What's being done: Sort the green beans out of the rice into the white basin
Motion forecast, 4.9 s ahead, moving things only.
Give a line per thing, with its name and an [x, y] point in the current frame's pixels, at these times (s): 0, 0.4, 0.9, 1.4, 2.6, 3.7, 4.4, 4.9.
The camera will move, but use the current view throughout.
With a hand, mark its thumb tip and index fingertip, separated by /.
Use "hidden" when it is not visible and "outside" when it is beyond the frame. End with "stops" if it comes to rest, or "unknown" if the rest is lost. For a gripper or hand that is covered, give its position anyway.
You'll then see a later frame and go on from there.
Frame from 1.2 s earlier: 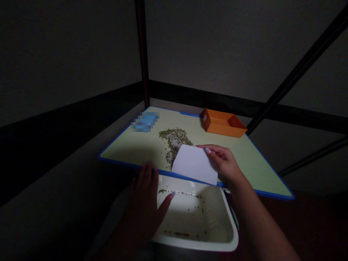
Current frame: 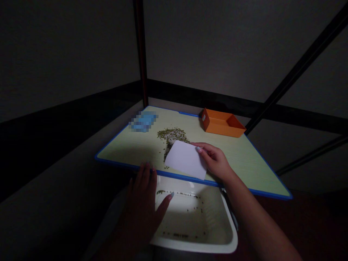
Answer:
white plastic scraper: [186, 159] [185, 159] [189, 161] [185, 160] [186, 161] [188, 161] [178, 157] [177, 158]
left hand: [167, 192]/[156, 171] [167, 192]/[156, 170] [165, 193]/[155, 171] [165, 193]/[155, 170] [165, 192]/[156, 171] [165, 192]/[156, 171] [160, 194]/[152, 169] [160, 195]/[153, 170]
right hand: [196, 148]/[189, 146] [196, 147]/[188, 145] [198, 148]/[191, 148] [196, 148]/[189, 146] [196, 148]/[188, 146] [198, 148]/[189, 147] [189, 145]/[181, 142] [187, 146]/[179, 145]

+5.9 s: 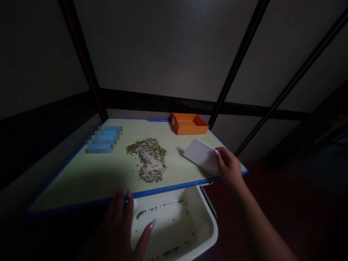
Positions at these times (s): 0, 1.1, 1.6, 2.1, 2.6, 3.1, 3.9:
white plastic scraper: [202, 156] [178, 143] [179, 146] [179, 151] [179, 154] [188, 149] [190, 154]
left hand: [143, 222]/[132, 195] [137, 222]/[131, 196] [138, 219]/[134, 193] [136, 218]/[129, 191] [132, 221]/[129, 194] [134, 222]/[124, 196] [139, 220]/[126, 195]
right hand: [214, 151]/[212, 156] [182, 133]/[183, 136] [183, 135]/[186, 139] [183, 138]/[186, 142] [182, 141]/[186, 144] [192, 137]/[193, 140] [194, 141]/[194, 145]

